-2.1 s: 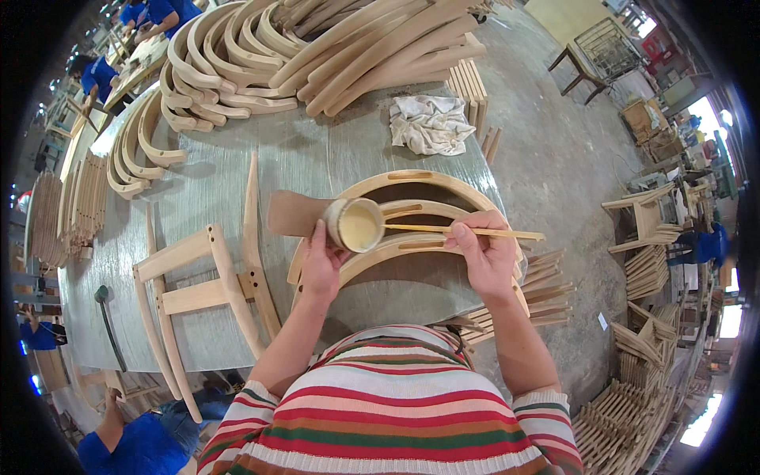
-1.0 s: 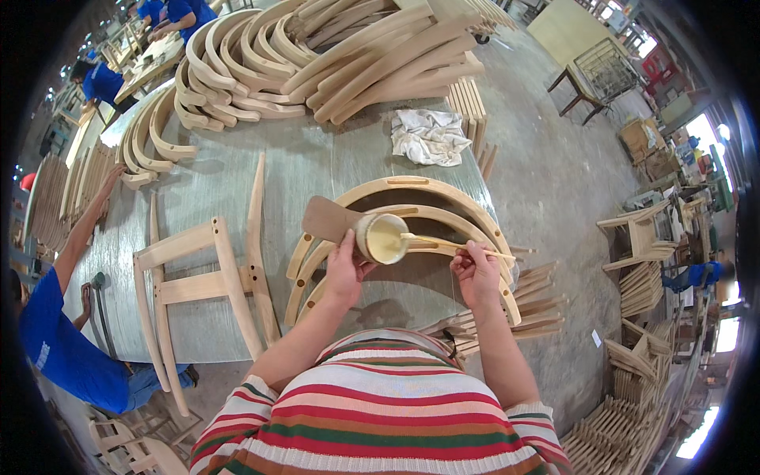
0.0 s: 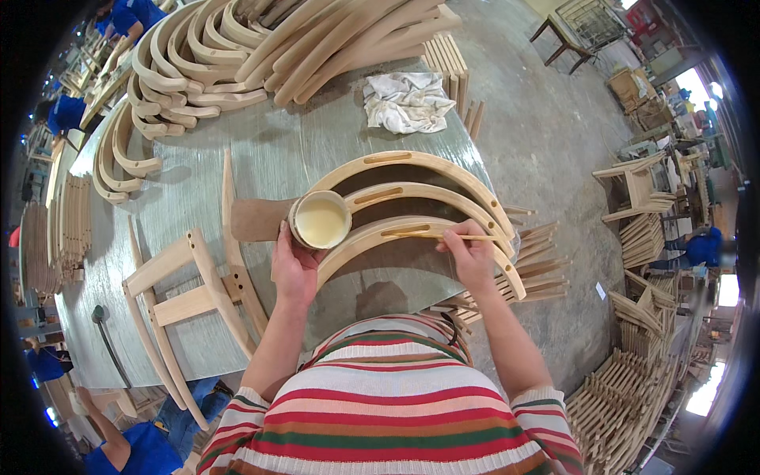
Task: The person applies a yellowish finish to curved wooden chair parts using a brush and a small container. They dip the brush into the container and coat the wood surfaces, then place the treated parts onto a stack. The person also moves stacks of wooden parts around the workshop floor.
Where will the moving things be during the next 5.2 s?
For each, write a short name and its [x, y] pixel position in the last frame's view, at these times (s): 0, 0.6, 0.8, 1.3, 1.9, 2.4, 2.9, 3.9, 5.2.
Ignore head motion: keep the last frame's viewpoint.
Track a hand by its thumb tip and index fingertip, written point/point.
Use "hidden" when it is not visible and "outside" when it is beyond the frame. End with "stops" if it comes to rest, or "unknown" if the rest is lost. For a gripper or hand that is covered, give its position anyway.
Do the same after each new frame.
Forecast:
small cup of yellowish finish with brown flap: [319, 220] [316, 208] [320, 203] [315, 207] [313, 207] [308, 201] [292, 189] [346, 204] [285, 197]
thin wooden brush: [442, 235] [455, 253] [414, 263] [414, 262] [434, 257] [433, 245] [473, 234] [435, 188] [434, 197]
left hand: [283, 227]/[299, 212] [279, 216]/[295, 200] [283, 210]/[300, 195] [278, 214]/[294, 199] [275, 212]/[291, 197] [273, 208]/[288, 195] [259, 199]/[273, 184] [305, 207]/[317, 198] [256, 214]/[267, 202]
right hand: [450, 233]/[450, 237] [446, 253]/[450, 253] [407, 265]/[411, 263] [407, 261]/[410, 259] [427, 256]/[434, 259] [424, 256]/[429, 250] [484, 255]/[481, 248] [448, 184]/[445, 184] [430, 200]/[433, 199]

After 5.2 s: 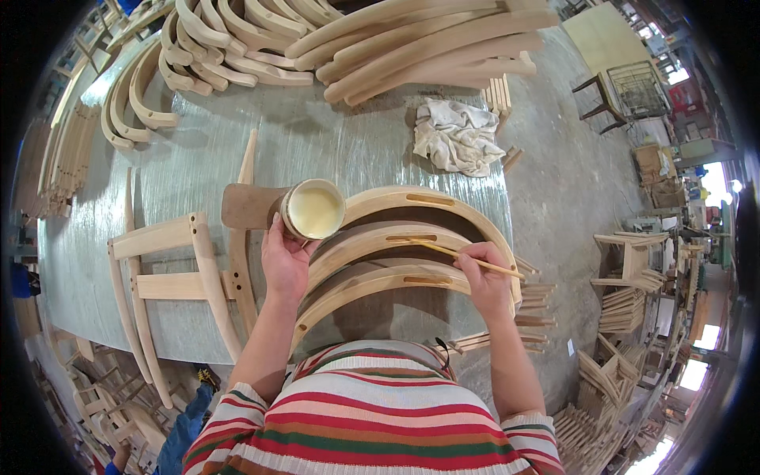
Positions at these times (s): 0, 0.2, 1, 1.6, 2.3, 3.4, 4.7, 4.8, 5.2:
small cup of yellowish finish with brown flap: [312, 209] [317, 210] [328, 217] [321, 222] [379, 166] [459, 140] stops
thin wooden brush: [468, 256] [467, 264] [457, 270] [431, 272] [547, 273] [476, 172] hidden hidden hidden
U-shaped wooden chair leg frame: [154, 235] [154, 235] [154, 235] [154, 235] [154, 235] [154, 235] [154, 235] [154, 235] [172, 214]
left hand: [276, 218]/[291, 207] [280, 219]/[298, 207] [288, 222]/[307, 207] [279, 227]/[294, 212] [344, 154]/[365, 155] [372, 156]/[365, 153] [222, 377]/[204, 374] [194, 371]/[176, 369] [146, 345]/[135, 341]
right hand: [463, 256]/[465, 256] [453, 259]/[458, 257] [452, 267]/[457, 269] [429, 268]/[439, 274] [531, 267]/[530, 262] [492, 210]/[487, 199] [329, 348]/[317, 344] [312, 380]/[299, 367] [283, 383]/[283, 343]

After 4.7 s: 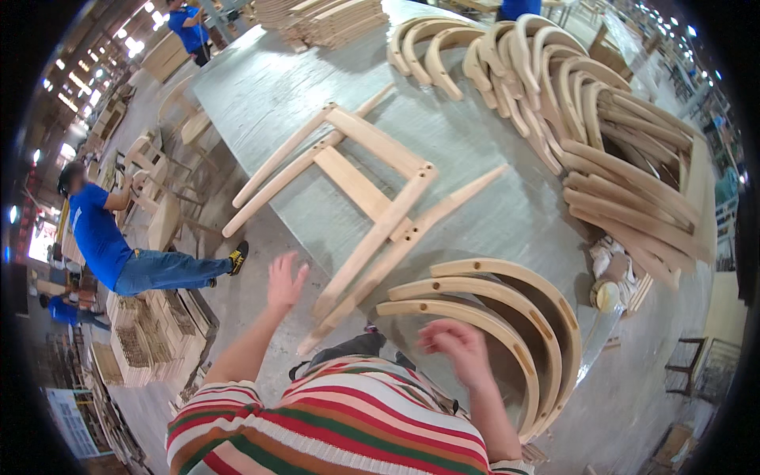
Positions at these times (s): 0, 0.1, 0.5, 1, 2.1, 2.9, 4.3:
group of three curved wooden backrests: [418, 38] [418, 38] [418, 38] [418, 38] [418, 38] [426, 35] [379, 28]
U-shaped wooden chair leg frame: [378, 140] [378, 140] [397, 145] [377, 139] [290, 78] hidden hidden
H-shaped wooden chair leg frame: [360, 188] [360, 188] [355, 186] [348, 181] [282, 109] stops
left hand: [306, 270]/[294, 253] [289, 242]/[278, 225] [268, 186]/[262, 174] [299, 334]/[301, 316] [235, 191]/[233, 183] [470, 94]/[469, 107] [414, 268]/[429, 251]
right hand: [438, 336]/[431, 326] [385, 344]/[383, 327] [344, 324]/[377, 303] [334, 302]/[377, 280] [322, 223]/[334, 205] [371, 257]/[384, 249] [439, 341]/[446, 343]

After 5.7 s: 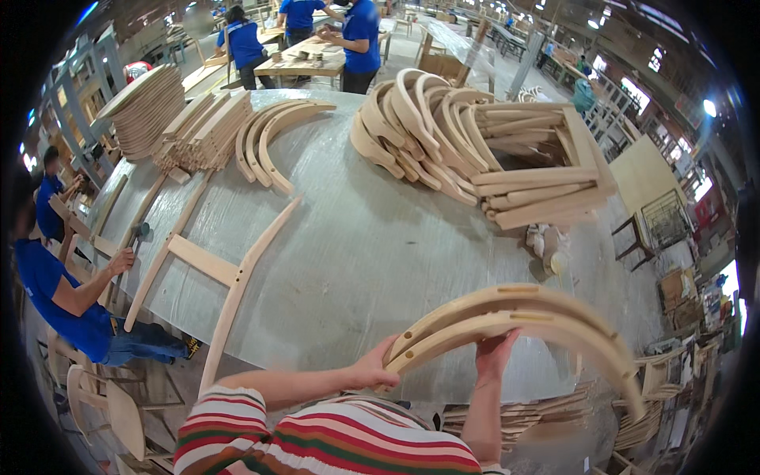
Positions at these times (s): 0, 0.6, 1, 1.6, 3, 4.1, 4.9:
curved wooden chair backrest: [537, 294] [537, 294] [537, 294] [537, 294] [343, 92] [504, 216] [504, 216]
pair of curved wooden chair backrests: [517, 309] [320, 85] [297, 121] [301, 129] stops
left hand: [401, 378]/[406, 336] [333, 184]/[309, 173] [320, 158]/[288, 161] [431, 342]/[417, 327] [366, 166]/[365, 171] outside outside
right hand: [521, 325]/[506, 307] [455, 257]/[459, 251] [471, 301]/[473, 294] [456, 361]/[459, 359] [469, 364]/[470, 364] [516, 446]/[518, 446] [466, 445]/[466, 445]

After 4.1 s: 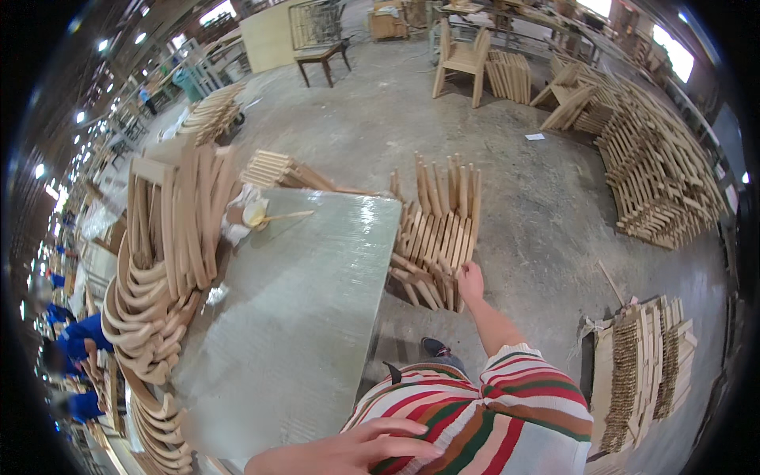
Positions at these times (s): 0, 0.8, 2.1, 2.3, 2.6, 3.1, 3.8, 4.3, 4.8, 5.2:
left hand: outside [564, 393]/[582, 376] [698, 328]/[700, 315] [709, 295]/[711, 290] [709, 241]/[713, 242] [663, 138]/[670, 142] [588, 53]/[593, 54] [546, 26]/[549, 27] [531, 15]/[536, 17] [517, 8]/[519, 10]
right hand: [457, 271]/[460, 266] [454, 313]/[456, 311] [532, 319]/[523, 316] [573, 289]/[568, 286] [600, 275]/[597, 275] [593, 215]/[591, 216] [539, 130]/[537, 134] [508, 94]/[507, 97] [538, 100]/[537, 103] [510, 73]/[508, 75]

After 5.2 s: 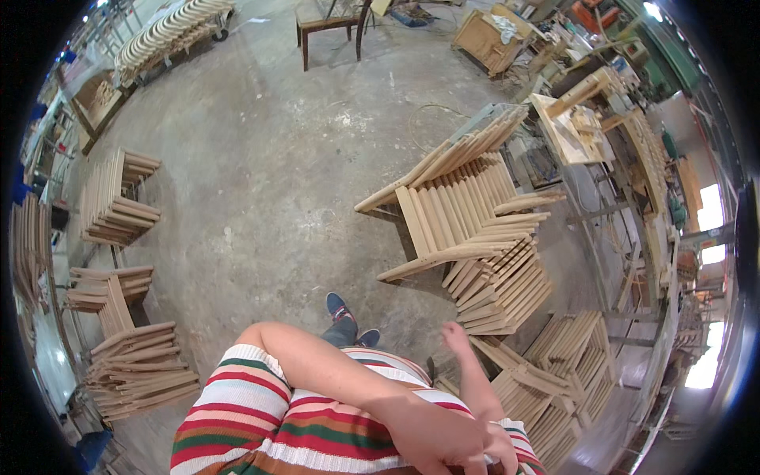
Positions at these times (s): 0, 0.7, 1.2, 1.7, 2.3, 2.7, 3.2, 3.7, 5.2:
nested stack of wooden chair leg frames: [435, 218] [435, 218] [436, 215] [413, 223] [344, 250] [326, 256] [323, 256] [330, 263] [309, 301]
left hand: outside [470, 254]/[467, 260] [436, 246]/[430, 244] [440, 270]/[429, 267] [302, 309]/[295, 305] [278, 287]/[270, 286] [314, 281]/[312, 283] [298, 266]/[292, 273] [293, 324]/[304, 317]
right hand: [440, 330]/[440, 325] [465, 225]/[465, 223] [461, 209]/[467, 209] [436, 218]/[441, 221] [370, 246]/[374, 241] [371, 242]/[376, 245] [329, 252]/[346, 236] [354, 243]/[359, 243] [313, 263]/[318, 274]

